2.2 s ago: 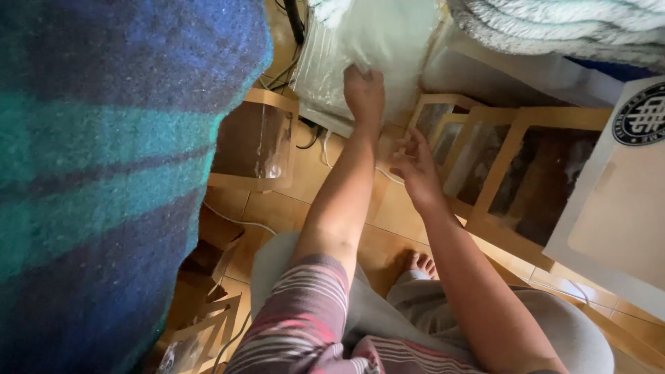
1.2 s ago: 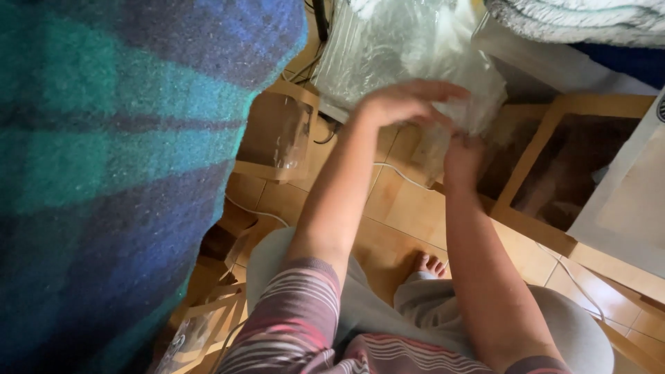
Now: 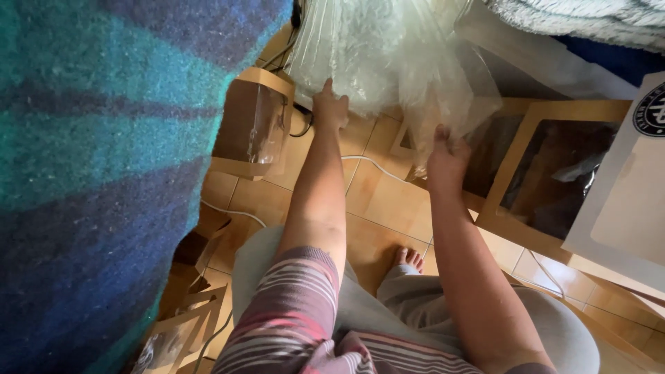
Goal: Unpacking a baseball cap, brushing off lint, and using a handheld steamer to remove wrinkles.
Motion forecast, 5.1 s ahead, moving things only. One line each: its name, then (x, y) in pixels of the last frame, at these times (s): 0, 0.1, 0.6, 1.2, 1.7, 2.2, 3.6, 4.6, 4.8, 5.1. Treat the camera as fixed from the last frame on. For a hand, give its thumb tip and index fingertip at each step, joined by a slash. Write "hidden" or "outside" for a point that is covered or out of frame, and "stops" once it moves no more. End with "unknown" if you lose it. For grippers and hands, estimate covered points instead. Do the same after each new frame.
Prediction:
bunch of clear plastic bags: (442, 78) (441, 74) (394, 55) (379, 52) (377, 72) (385, 70) (339, 78) outside outside hidden
left hand: (346, 96)/(330, 81) (343, 92)/(325, 78) (376, 108)/(380, 100) (409, 86)/(401, 59) (332, 109)/(313, 113) (347, 125)/(332, 131) (350, 76)/(300, 90) unknown
right hand: (439, 130)/(437, 129) (436, 129)/(433, 126) (414, 125)/(409, 123) (400, 115)/(400, 115) (417, 120)/(414, 99) (434, 108)/(431, 82) (377, 167)/(348, 151) unknown

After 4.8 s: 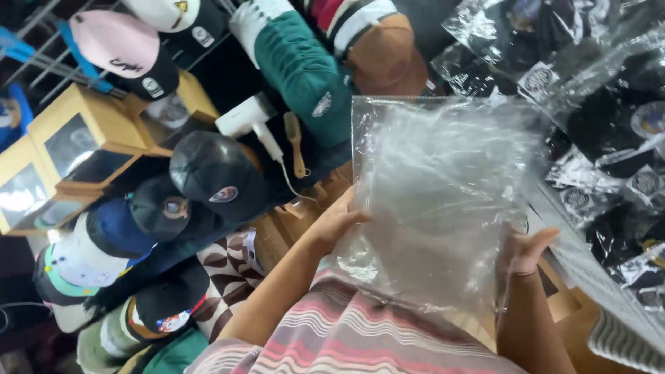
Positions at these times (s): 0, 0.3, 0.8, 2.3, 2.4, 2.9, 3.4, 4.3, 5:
bunch of clear plastic bags: (439, 199) (347, 185) (272, 136) outside outside (234, 50) stops
wooden lint brush: (294, 140) (294, 140) (294, 140) (294, 140) (294, 140) (294, 140) (294, 140) (249, 154) (222, 137)
left hand: (374, 213)/(376, 182) (286, 217)/(288, 183) (220, 185)/(228, 163) (273, 41)/(253, 42) (274, 51)/(258, 53) (276, 61)/(267, 63) (184, 158)/(167, 153) (192, 187)/(175, 172) (186, 169)/(169, 161)
right hand: (553, 235)/(509, 207) (442, 222)/(435, 201) (398, 166)/(398, 159) outside outside outside (299, 153)/(295, 146) (255, 179)/(252, 159) (237, 145)/(224, 132)

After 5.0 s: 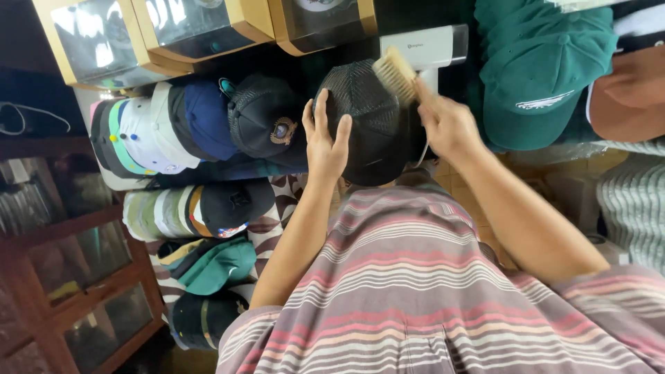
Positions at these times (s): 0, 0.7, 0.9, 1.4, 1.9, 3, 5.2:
wooden lint brush: (401, 79) (333, 101) (322, 101) (300, 110) (299, 83) (366, 65) (325, 161)
black mesh trucker cap: (364, 119) (363, 132) (365, 130) (390, 120) (382, 117) (365, 133) (372, 139)
left hand: (350, 115)/(325, 87) (311, 128)/(311, 112) (319, 143)/(318, 127) (355, 160)/(349, 149) (350, 169)/(351, 164) (353, 87)/(348, 61) (356, 86)/(354, 77)
right hand: (420, 105)/(416, 82) (380, 112)/(340, 106) (375, 113)/(332, 106) (324, 109)/(320, 106) (320, 78)/(324, 76) (397, 91)/(389, 66) (340, 181)/(317, 162)

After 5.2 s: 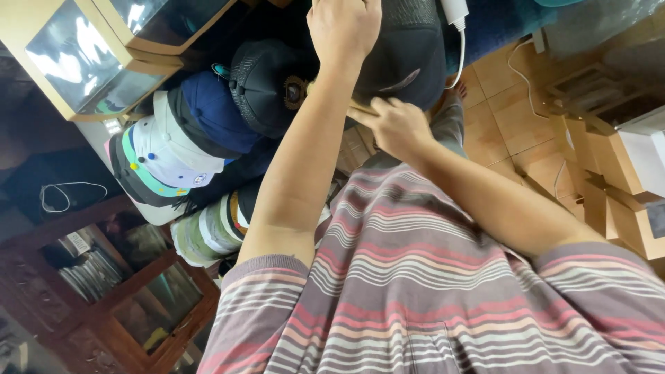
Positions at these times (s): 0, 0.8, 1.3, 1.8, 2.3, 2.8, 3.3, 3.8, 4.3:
wooden lint brush: (355, 106) (459, 15) (449, 22) (395, 42) outside outside (335, 82) outside (419, 92)
black mesh trucker cap: (403, 54) (399, 46) (390, 34) (379, 42) (378, 31) (393, 31) (401, 40) (381, 25) (390, 24)
left hand: outside outside outside (334, 53)/(311, 32) (338, 68)/(324, 51) (375, 99)/(368, 101) (381, 101)/(370, 96) (371, 105)/(364, 95) (380, 105)/(371, 94)
right hand: (380, 123)/(348, 110) (452, 59)/(471, 25) (458, 74)/(461, 42) (432, 69)/(425, 70) outside outside (352, 35)/(357, 56) outside (432, 80)/(448, 81)

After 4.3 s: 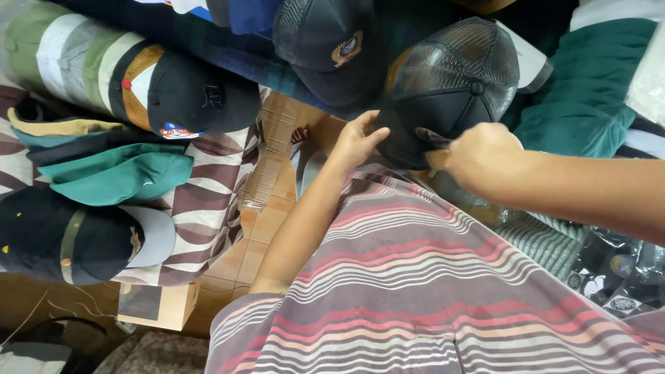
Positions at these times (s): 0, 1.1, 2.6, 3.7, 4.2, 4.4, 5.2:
wooden lint brush: (439, 159) (430, 153) (479, 133) (414, 202) (499, 116) (444, 181) (514, 20)
black mesh trucker cap: (449, 91) (451, 91) (439, 96) (437, 99) (444, 94) (445, 93) (439, 89)
left hand: (384, 131)/(384, 115) (380, 137)/(385, 119) (395, 134)/(387, 118) (395, 138)/(385, 116) (396, 133)/(387, 113) (397, 132)/(389, 114) (392, 131)/(368, 104)
right hand: (457, 161)/(460, 172) (477, 184)/(439, 173) (459, 174)/(478, 157) (401, 229)/(414, 215) (487, 139)/(500, 127) (436, 208)/(446, 192) (541, 41)/(529, 25)

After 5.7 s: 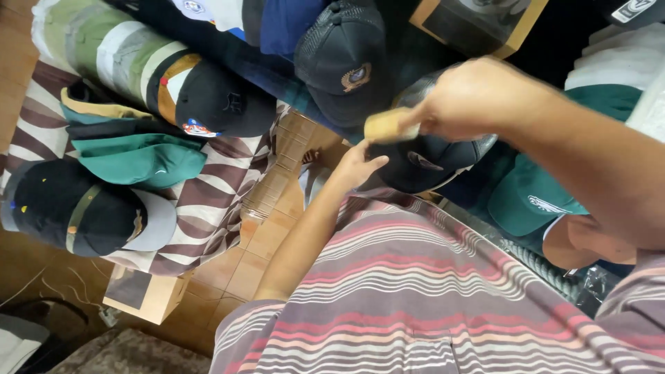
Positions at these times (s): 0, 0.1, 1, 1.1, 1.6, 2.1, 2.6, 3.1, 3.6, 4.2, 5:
wooden lint brush: (393, 126) (389, 130) (436, 205) (446, 187) (401, 217) (380, 129) (379, 182) (403, 203) (428, 188) (487, 145) (393, 169)
black mesh trucker cap: (431, 151) (431, 151) (432, 131) (429, 134) (422, 140) (423, 137) (420, 139) (417, 132) (418, 125) stops
left hand: (386, 157)/(379, 140) (385, 159)/(383, 144) (384, 162)/(382, 148) (381, 163)/(378, 149) (380, 161)/(379, 146) (373, 164)/(379, 153) (372, 162)/(380, 156) (367, 157)/(373, 150) stops
right hand: (426, 126)/(402, 128) (439, 130)/(414, 128) (430, 234)/(440, 219) (434, 211)/(448, 199) (388, 247)/(401, 235) (383, 167)/(379, 151) (379, 213)/(377, 197) (380, 232)/(401, 219) (393, 208)/(421, 200) (463, 171)/(486, 156) (409, 200)/(396, 193)

